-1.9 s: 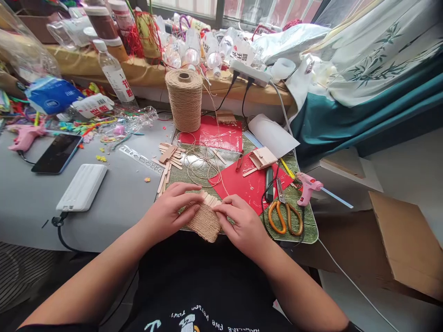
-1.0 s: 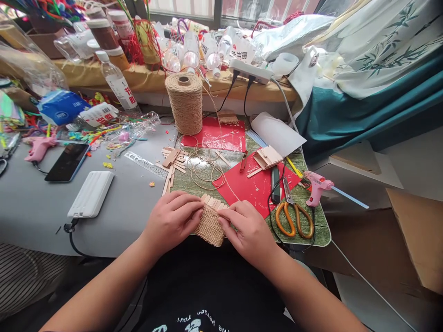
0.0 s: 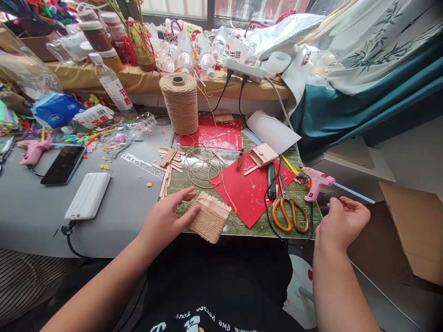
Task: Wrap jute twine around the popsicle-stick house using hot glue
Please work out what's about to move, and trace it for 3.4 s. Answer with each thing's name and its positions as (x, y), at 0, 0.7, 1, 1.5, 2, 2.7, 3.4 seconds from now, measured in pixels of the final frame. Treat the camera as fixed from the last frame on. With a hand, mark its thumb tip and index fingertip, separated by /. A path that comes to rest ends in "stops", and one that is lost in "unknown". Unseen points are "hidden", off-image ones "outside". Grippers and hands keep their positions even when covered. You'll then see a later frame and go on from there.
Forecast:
pink hot glue gun: (316, 182) (335, 182) (337, 184) (333, 184) (277, 189) (167, 192) (181, 196)
left hand: (197, 206)/(194, 189) (200, 207)/(197, 200) (200, 206)/(196, 200) (195, 210)/(194, 204) (197, 228)/(203, 219) (201, 237)/(204, 215) (200, 237)/(203, 215)
right hand: (331, 198)/(345, 200) (320, 188)/(315, 189) (313, 190)/(327, 193) (312, 188)/(316, 190) (276, 201)/(269, 192) (207, 211)/(196, 196) (211, 213)/(203, 201)

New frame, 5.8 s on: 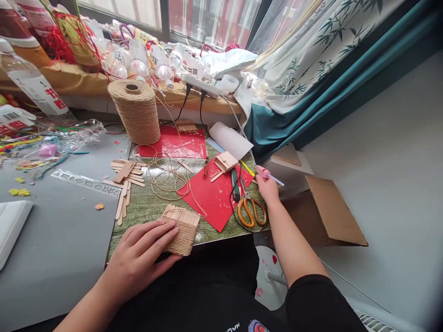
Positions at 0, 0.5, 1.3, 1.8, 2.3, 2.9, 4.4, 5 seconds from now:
twine-wrapped popsicle-stick house: (181, 230) (182, 231) (181, 230) (179, 233) (172, 234) (176, 233) (170, 234) (168, 237)
left hand: (173, 248)/(179, 231) (173, 249)/(179, 231) (174, 250)/(178, 232) (171, 254)/(176, 235) (172, 249)/(170, 214) (169, 246)/(175, 222) (170, 249)/(163, 218) (160, 219)/(158, 213)
right hand: (258, 175)/(259, 173) (258, 177)/(260, 177) (250, 206)/(250, 203) (189, 218)/(180, 215) (189, 223)/(182, 225) (190, 223)/(182, 225) (188, 231)/(171, 219) (186, 231)/(166, 222)

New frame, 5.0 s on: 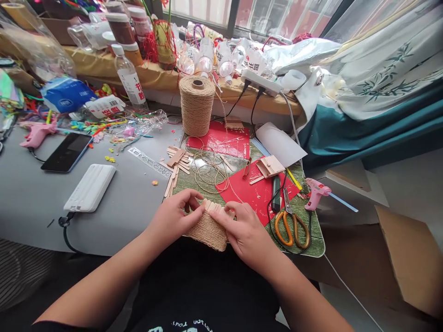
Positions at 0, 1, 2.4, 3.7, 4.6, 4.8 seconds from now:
twine-wrapped popsicle-stick house: (209, 226) (203, 226) (218, 224) (221, 226) (218, 223) (222, 224)
loose jute twine strand: (216, 173) (211, 175) (225, 175) (236, 179) (232, 179) (232, 179)
left hand: (205, 207)/(202, 201) (192, 205)/(198, 203) (207, 240)/(222, 215) (211, 224)/(211, 202) (209, 228)/(217, 212) (222, 242)/(231, 211)
right hand: (226, 226)/(210, 211) (226, 222)/(209, 211) (237, 226)/(228, 217) (240, 225)/(233, 220) (238, 230)/(233, 223) (239, 230)/(234, 223)

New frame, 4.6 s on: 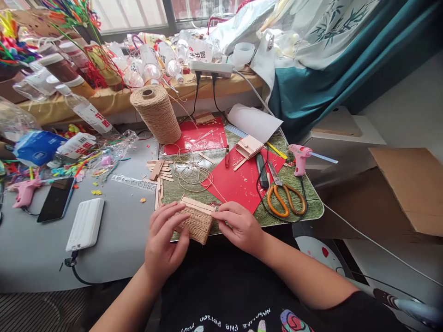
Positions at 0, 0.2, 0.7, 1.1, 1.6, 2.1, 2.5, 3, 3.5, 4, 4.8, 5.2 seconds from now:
twine-wrapped popsicle-stick house: (197, 220) (202, 220) (205, 218) (204, 217) (192, 217) (193, 216) (196, 215) (196, 212) (198, 210) (200, 209) (199, 212) (203, 213)
pink hot glue gun: (300, 156) (300, 156) (300, 156) (300, 156) (300, 156) (300, 156) (300, 156) (300, 156) (300, 156) (300, 156) (296, 181) (293, 201)
left hand: (191, 228)/(191, 211) (209, 236)/(205, 206) (210, 236)/(207, 205) (212, 235)/(205, 206) (184, 213)/(181, 197) (182, 208)/(184, 200) (205, 227)/(202, 201) (202, 226)/(204, 216) (203, 223)/(203, 218) (206, 221)/(202, 218) (202, 222)/(202, 217) (200, 222)/(204, 215)
right hand: (220, 220)/(210, 216) (222, 220)/(212, 215) (227, 222)/(219, 219) (225, 223)/(218, 219) (222, 223)/(210, 212) (217, 225)/(207, 219) (215, 226)/(205, 221) (214, 228)/(207, 226) (212, 227)/(207, 228) (296, 196)/(299, 194) unknown

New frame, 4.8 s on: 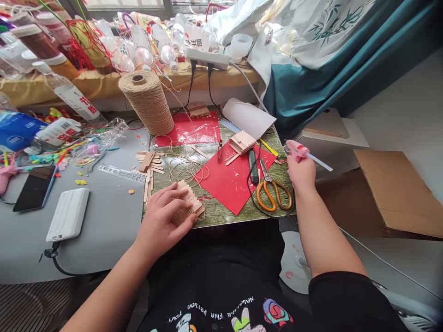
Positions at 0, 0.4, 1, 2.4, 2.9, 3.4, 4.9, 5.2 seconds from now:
pink hot glue gun: (285, 177) (281, 196) (226, 231) (224, 232) (227, 229) hidden (291, 162) (291, 162)
left hand: (190, 214)/(191, 209) (188, 214)/(192, 207) (190, 219)/(192, 208) (190, 219)/(191, 207) (190, 219)/(191, 208) (189, 219)/(190, 208) (188, 226)/(187, 212) (188, 224)/(187, 212)

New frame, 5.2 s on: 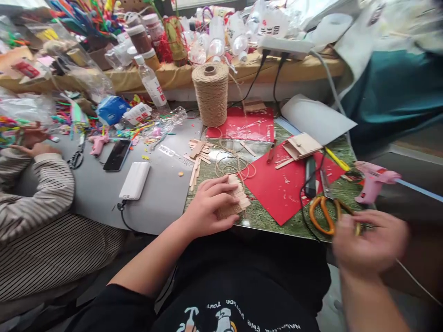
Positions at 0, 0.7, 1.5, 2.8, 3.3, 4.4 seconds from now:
left hand: (237, 218)/(238, 205) (237, 214)/(241, 203) (234, 215)/(245, 211) stops
right hand: (366, 231)/(374, 235) (254, 223)/(245, 214) (253, 222)/(244, 217) (258, 219)/(253, 219) (251, 201)/(247, 203) (241, 204)/(245, 204)

